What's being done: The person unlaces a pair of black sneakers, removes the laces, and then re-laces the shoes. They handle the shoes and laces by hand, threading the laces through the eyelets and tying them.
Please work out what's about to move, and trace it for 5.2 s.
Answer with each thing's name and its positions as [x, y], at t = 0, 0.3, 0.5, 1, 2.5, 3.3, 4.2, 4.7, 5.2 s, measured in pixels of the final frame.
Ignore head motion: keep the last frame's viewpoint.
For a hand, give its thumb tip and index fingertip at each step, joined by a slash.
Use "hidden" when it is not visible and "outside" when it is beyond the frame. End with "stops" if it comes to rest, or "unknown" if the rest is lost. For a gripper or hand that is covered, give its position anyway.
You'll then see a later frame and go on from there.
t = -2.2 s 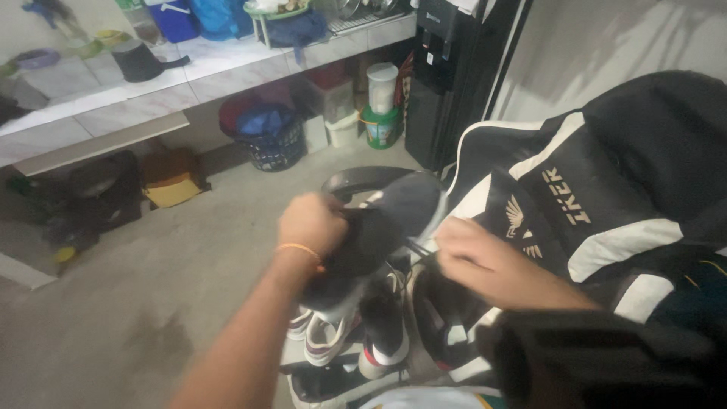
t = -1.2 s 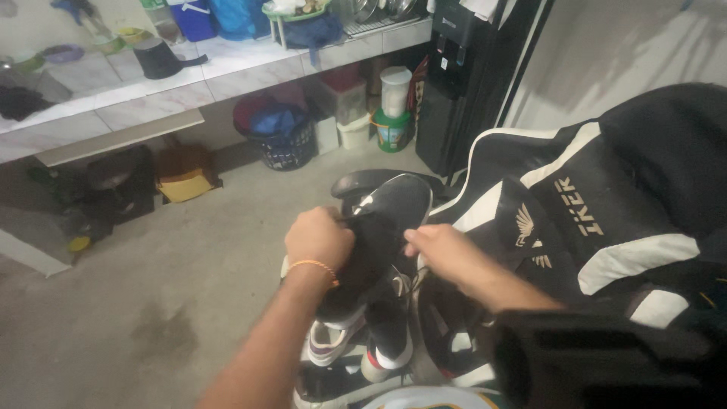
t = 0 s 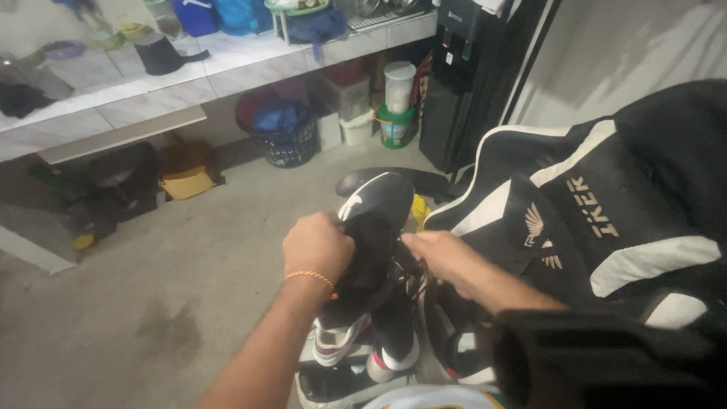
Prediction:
black sneaker with white swoosh: [369, 241] [378, 255] [340, 262] [334, 275] [456, 329] stops
black sneaker with white swoosh: [396, 324] [396, 324] [396, 324] [396, 324] [401, 304] [427, 241] [329, 220] [412, 230] [426, 244]
black shoelace: [400, 250] [406, 271] [408, 276] [486, 287] hidden hidden hidden hidden hidden
black shoelace: [391, 277] [391, 277] [391, 277] [391, 277] [397, 285] [440, 224] [449, 256] [401, 208] [415, 228]
left hand: [341, 233]/[340, 230] [347, 246]/[349, 242] [302, 249]/[301, 247] [304, 264]/[301, 261] [376, 318]/[372, 320] [378, 238]/[382, 238] [287, 213]/[282, 207] [362, 208]/[365, 197] [375, 224]/[373, 209]
right hand: [403, 234]/[407, 255] [410, 262]/[411, 275] [435, 289]/[437, 287] [485, 255]/[491, 272] [470, 333]/[473, 337] [462, 222]/[457, 221] [526, 245]/[537, 276] [403, 204]/[409, 208] [416, 242]/[435, 245]

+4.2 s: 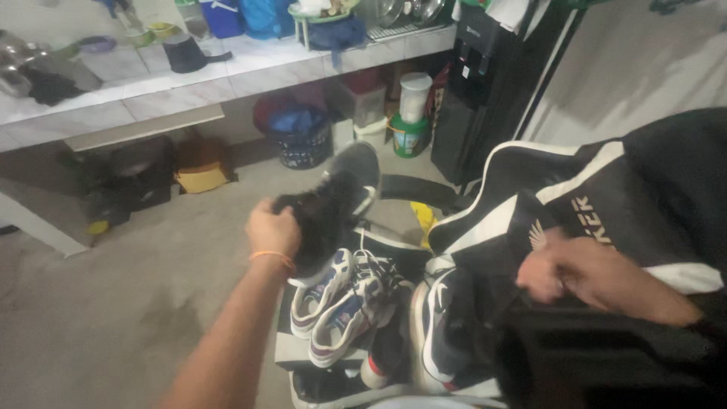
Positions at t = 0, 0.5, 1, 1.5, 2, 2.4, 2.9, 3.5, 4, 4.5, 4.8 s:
black sneaker with white swoosh: [327, 214] [404, 226] [416, 239] [438, 264] [426, 250] [419, 249] [421, 254] [405, 235] [403, 244] [383, 237] [397, 250]
black shoelace: [443, 259] [400, 209] [413, 230] [446, 195] [438, 218] [424, 233] [433, 242] [436, 233] [407, 232] [416, 227] [411, 235]
left hand: [289, 207]/[284, 201] [363, 207]/[366, 196] [374, 224]/[373, 208] [381, 236]/[388, 218] [380, 224]/[378, 208] [381, 225]/[374, 208] [389, 227]/[378, 208] [357, 209]/[353, 196] [366, 220]/[360, 194] [336, 214]/[329, 202] [362, 221]/[353, 194]
right hand: [520, 253]/[528, 284] [403, 206]/[408, 210] [413, 244]/[431, 249] [470, 131]/[466, 139] [443, 177]/[437, 182] [423, 242]/[436, 241] [440, 255]/[451, 254] [452, 250]/[453, 247] [404, 241]/[411, 234] [427, 236]/[429, 219] [410, 240]/[411, 239]

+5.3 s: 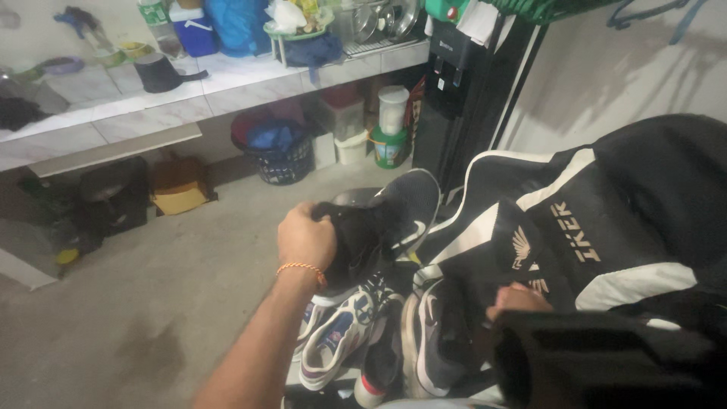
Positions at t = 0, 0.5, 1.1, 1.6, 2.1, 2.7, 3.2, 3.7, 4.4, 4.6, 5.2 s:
black sneaker with white swoosh: [373, 233] [402, 247] [398, 235] [398, 242] [415, 252] [424, 256] [409, 252] [457, 316] [404, 251] [402, 247] [338, 242]
black shoelace: [437, 273] [415, 244] [409, 230] [414, 236] [436, 206] [442, 212] [424, 232] [459, 196] [430, 256] [435, 266] [430, 311]
left hand: [326, 217]/[320, 206] [365, 227]/[362, 218] [356, 210]/[362, 195] [360, 220]/[364, 205] [367, 228]/[371, 217] [374, 237]/[381, 216] [363, 223]/[368, 206] [408, 278]/[418, 260] [361, 222]/[359, 210] [346, 220]/[341, 203] [285, 231]/[284, 217]
right hand: [483, 307]/[491, 296] [409, 253]/[418, 251] [412, 236]/[430, 240] [415, 245]/[427, 249] [436, 177]/[454, 196] [443, 168]/[445, 171] [425, 221]/[451, 238] [462, 127]/[474, 138] [431, 256]/[435, 253] [458, 283]/[459, 291] [510, 323]/[512, 324]

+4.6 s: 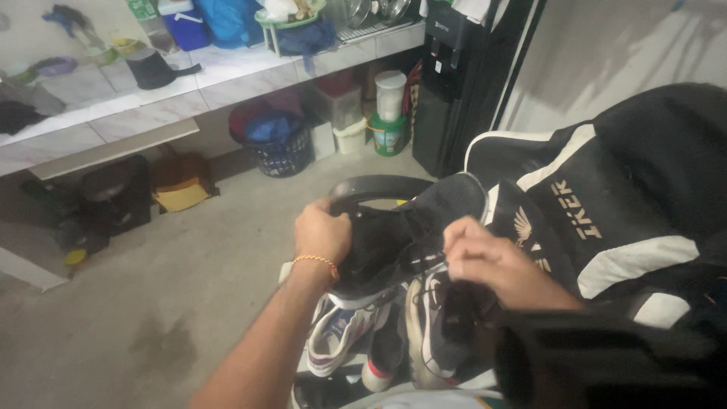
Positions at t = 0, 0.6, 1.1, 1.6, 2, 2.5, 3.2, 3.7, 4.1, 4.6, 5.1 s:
black sneaker with white swoosh: [400, 239] [336, 237] [350, 234] [369, 238] [402, 248] [400, 234] [397, 233] [405, 249] [420, 251] [407, 245] [381, 231]
black shoelace: [432, 256] [431, 300] [416, 263] [382, 241] [421, 215] [414, 221] [416, 222] [417, 218] [424, 218] [435, 230] [413, 242]
left hand: [342, 215]/[336, 198] [282, 229]/[281, 215] [297, 221]/[293, 207] [324, 220]/[323, 202] [352, 230]/[359, 212] [357, 222]/[361, 201] [361, 212]/[364, 199] [356, 226]/[360, 208] [384, 232]/[394, 220] [357, 218]/[347, 201] [327, 211]/[326, 199]
right hand: [455, 271]/[457, 279] [511, 308]/[513, 309] [451, 247]/[454, 240] [382, 244]/[393, 243] [429, 193]/[433, 206] [412, 211]/[419, 212] [415, 216]/[422, 219] [417, 199]/[436, 208] [418, 194]/[423, 199] [438, 213]/[444, 210] [419, 242]/[422, 243]

